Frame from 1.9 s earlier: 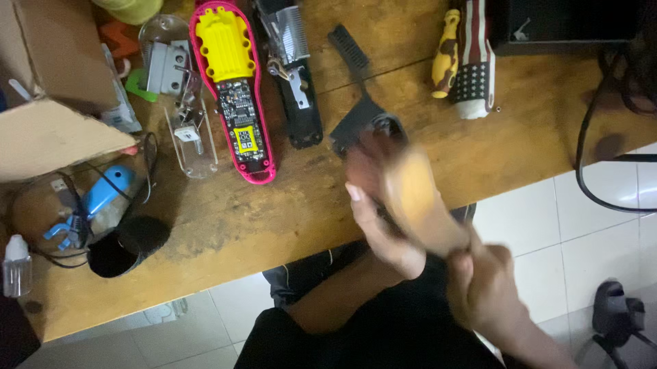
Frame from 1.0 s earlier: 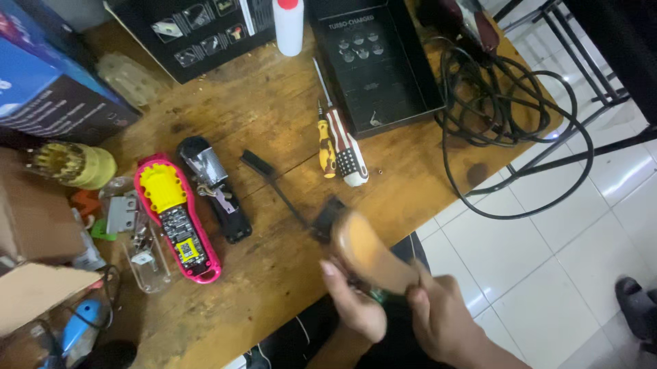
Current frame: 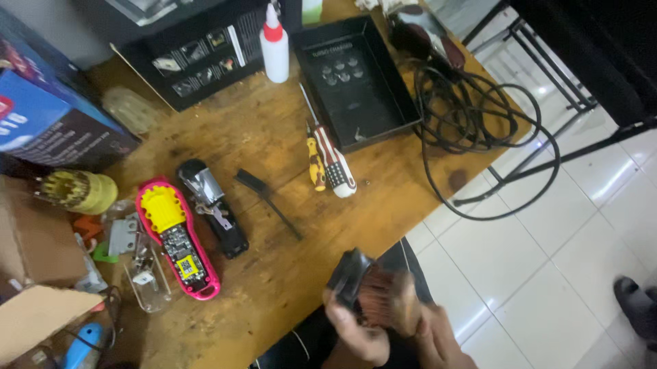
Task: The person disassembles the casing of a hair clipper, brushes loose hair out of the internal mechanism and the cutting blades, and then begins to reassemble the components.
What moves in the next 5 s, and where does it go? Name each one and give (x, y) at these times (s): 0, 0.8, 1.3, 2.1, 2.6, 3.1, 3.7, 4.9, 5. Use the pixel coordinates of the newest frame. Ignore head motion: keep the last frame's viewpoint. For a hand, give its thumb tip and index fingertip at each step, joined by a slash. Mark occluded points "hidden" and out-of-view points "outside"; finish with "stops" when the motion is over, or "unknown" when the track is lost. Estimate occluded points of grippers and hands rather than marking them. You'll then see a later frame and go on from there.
black hair clipper body: (351, 279) (349, 268) (369, 256) (360, 253) (343, 253) (278, 272) (262, 276) (247, 283) (257, 279)
wooden brush with reddish bristles: (392, 301) (390, 303) (420, 286) (413, 287) (408, 289) (388, 267) (283, 178) (289, 191) (289, 191)
tiny metal screw: (366, 182) (366, 182) (366, 182) (366, 182) (366, 182) hidden hidden (353, 190) (354, 191)
left hand: (338, 306)/(351, 268) (327, 279)/(364, 251) (343, 275)/(377, 242) (335, 279)/(353, 246) (314, 275)/(334, 255) (246, 301)/(276, 259) (229, 307)/(265, 259) (227, 308)/(269, 271) (237, 304)/(273, 259)
right hand: (428, 324)/(417, 303) (412, 327)/(406, 319) (443, 315)/(434, 322) (433, 322)/(428, 321) (438, 320)/(435, 331) (427, 288)/(425, 320) (305, 229)/(292, 196) (358, 192)/(360, 185) (356, 188)/(358, 182)

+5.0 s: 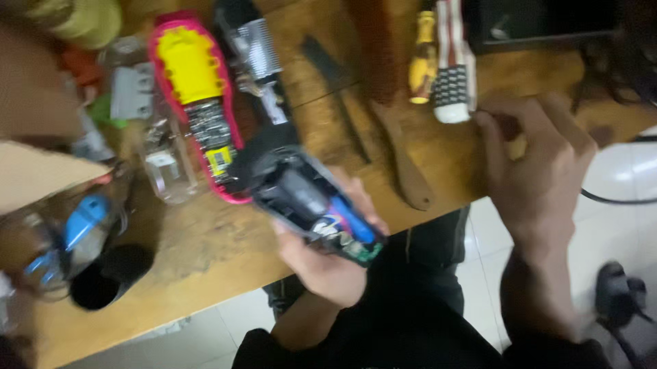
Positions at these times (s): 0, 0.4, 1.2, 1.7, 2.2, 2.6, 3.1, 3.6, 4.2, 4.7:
black hair clipper body: (306, 200) (372, 192) (364, 190) (337, 190) (373, 224) (371, 225) (357, 213) (355, 233) (359, 273) (361, 277)
tiny metal screw: (476, 113) (475, 133) (473, 184) (454, 218) (465, 198) (473, 183) (483, 163) (406, 254) (395, 269) (407, 268)
left hand: (277, 227)/(330, 179) (325, 208)/(386, 200) (327, 212)/(397, 209) (326, 227)/(367, 167) (429, 277)/(386, 209) (439, 255)/(386, 169) (425, 224)/(348, 159) (425, 213)/(326, 186) (411, 241)/(333, 222) (384, 253)/(337, 236)
right hand: (477, 109)/(487, 100) (512, 133)/(518, 134) (473, 182)/(470, 180) (446, 218)/(451, 202) (464, 191)/(446, 173) (429, 178)/(432, 169) (474, 162)/(472, 165) (395, 256)/(417, 237) (383, 263)/(407, 256) (392, 270)/(417, 262)

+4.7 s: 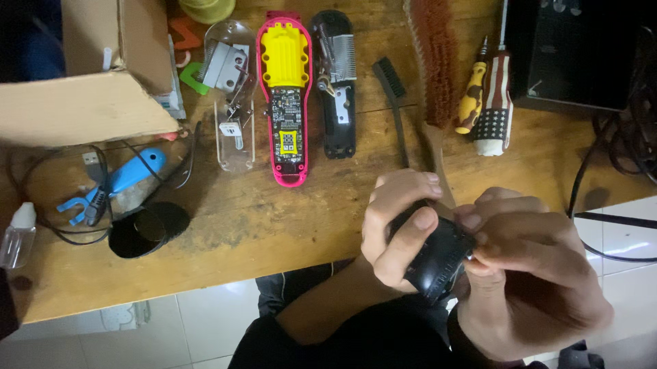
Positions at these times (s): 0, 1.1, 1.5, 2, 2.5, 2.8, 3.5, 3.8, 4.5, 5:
black hair clipper body: (436, 254) (428, 251) (406, 220) (406, 205) (375, 200) (364, 201) (290, 223) (380, 204) (376, 183) (385, 185)
tiny metal screw: (470, 256) (460, 228) hidden hidden hidden hidden hidden hidden hidden hidden
left hand: (457, 238)/(422, 216) (470, 237)/(415, 205) (458, 206)/(389, 181) (458, 205)/(391, 168) (421, 202)/(353, 149) (391, 205)/(338, 148) (323, 223)/(273, 170) (422, 221)/(385, 179) (412, 198)/(384, 165) (420, 196)/(391, 166)
right hand: (464, 253)/(480, 252) (466, 252)/(477, 236) (435, 224)/(448, 211) (429, 215)/(435, 214) (536, 222)/(536, 210) (535, 198)/(539, 190) (490, 195)/(495, 191) (455, 208)/(479, 196) (439, 194)/(469, 184) (448, 178)/(480, 180)

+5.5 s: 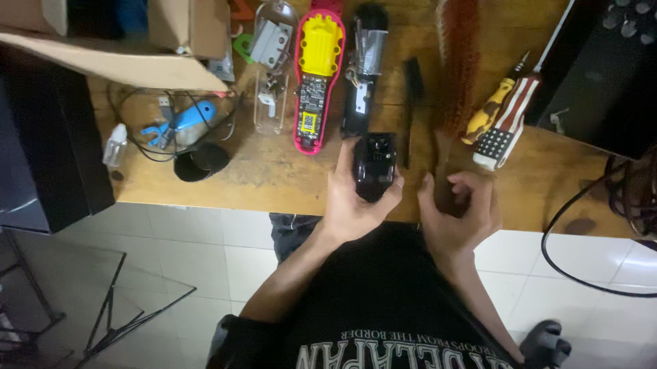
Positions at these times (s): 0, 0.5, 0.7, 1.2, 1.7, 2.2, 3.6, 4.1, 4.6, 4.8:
black hair clipper body: (375, 166) (375, 169) (371, 168) (369, 169) (368, 169) (360, 169) (313, 173) stops
small metal cutting blade: (366, 51) (366, 51) (366, 51) (366, 51) (366, 51) (366, 51) (366, 51) (366, 51) (353, 30) (374, 25)
left hand: (399, 179)/(379, 144) (400, 183)/(379, 150) (396, 183)/(376, 146) (396, 180)/(375, 145) (395, 181)/(375, 151) (389, 180)/(365, 150) (346, 178)/(315, 155) stops
right hand: (428, 178)/(453, 181) (435, 168)/(456, 179) (434, 167)/(456, 178) (434, 170)/(452, 180) (434, 175)/(449, 184) (446, 196)/(514, 182) (333, 104)/(333, 75) (341, 83)/(347, 69) (356, 44)/(358, 42) (371, 35)/(374, 31)

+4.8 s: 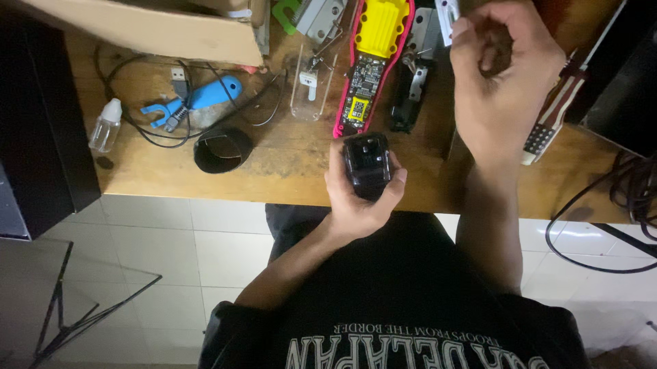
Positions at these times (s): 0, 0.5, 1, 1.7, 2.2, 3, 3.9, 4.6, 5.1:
black hair clipper body: (366, 165) (358, 161) (368, 162) (372, 182) (381, 175) (363, 168) (379, 224) (387, 227) (337, 192)
small metal cutting blade: (448, 18) (439, 119) (442, 172) (435, 186) (444, 195) (442, 174) (429, 175) (442, 188) (450, 170)
small white plastic blade guide: hidden (437, 115) (433, 180) (427, 194) (440, 200) (434, 172) (425, 181) (436, 193) (412, 207)
left hand: (400, 174)/(373, 146) (403, 170)/(381, 146) (415, 187)/(387, 146) (422, 206)/(395, 153) (428, 217)/(416, 181) (425, 191)/(417, 179) (434, 203)/(380, 178) (439, 218)/(387, 189) (401, 218)/(366, 174)
right hand: (460, 26)/(465, 23) (458, 126)/(453, 121) (451, 173)/(440, 164) (444, 194)/(438, 185) (423, 218)/(465, 159) (445, 175)/(452, 171) (442, 184)/(448, 169) (451, 189)/(457, 184) (463, 176)/(462, 174)

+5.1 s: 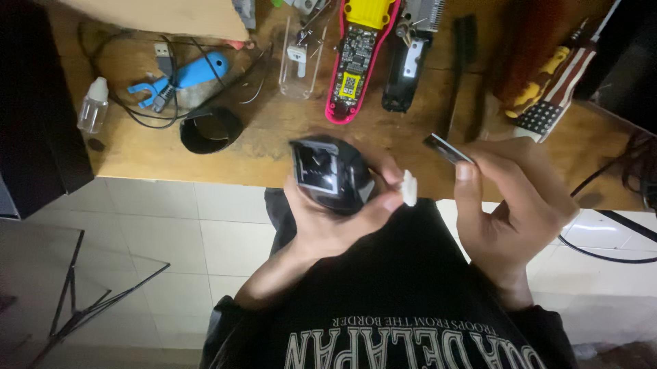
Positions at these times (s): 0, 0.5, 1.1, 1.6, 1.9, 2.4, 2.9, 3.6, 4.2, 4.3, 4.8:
black hair clipper body: (331, 174) (313, 168) (323, 168) (353, 195) (358, 178) (371, 165) (375, 173) (362, 165) (340, 169) stops
small metal cutting blade: (450, 150) (439, 135) (420, 128) (413, 129) stops
small white plastic blade guide: (409, 189) (385, 183) (392, 185) (412, 187) (416, 167) (463, 151) (462, 149) (464, 149) (435, 177) (432, 172) (406, 148)
left hand: (397, 200)/(360, 154) (373, 194)/(339, 147) (380, 194)/(364, 163) (403, 200)/(367, 168) (396, 184)/(370, 156) (374, 188)/(364, 138) (371, 198)/(379, 141) (388, 198)/(401, 141) (423, 185)/(437, 168) (421, 186)/(435, 163) (405, 168)/(406, 141)
right hand: (463, 156)/(463, 153) (452, 148)/(453, 146) (414, 144)/(424, 128) (411, 203)/(414, 173) (421, 183)/(429, 159) (458, 155)/(468, 145) (458, 156)/(469, 145) (460, 152)/(474, 135) (427, 183)/(443, 163) (440, 189)/(465, 145) (454, 98)/(469, 81)

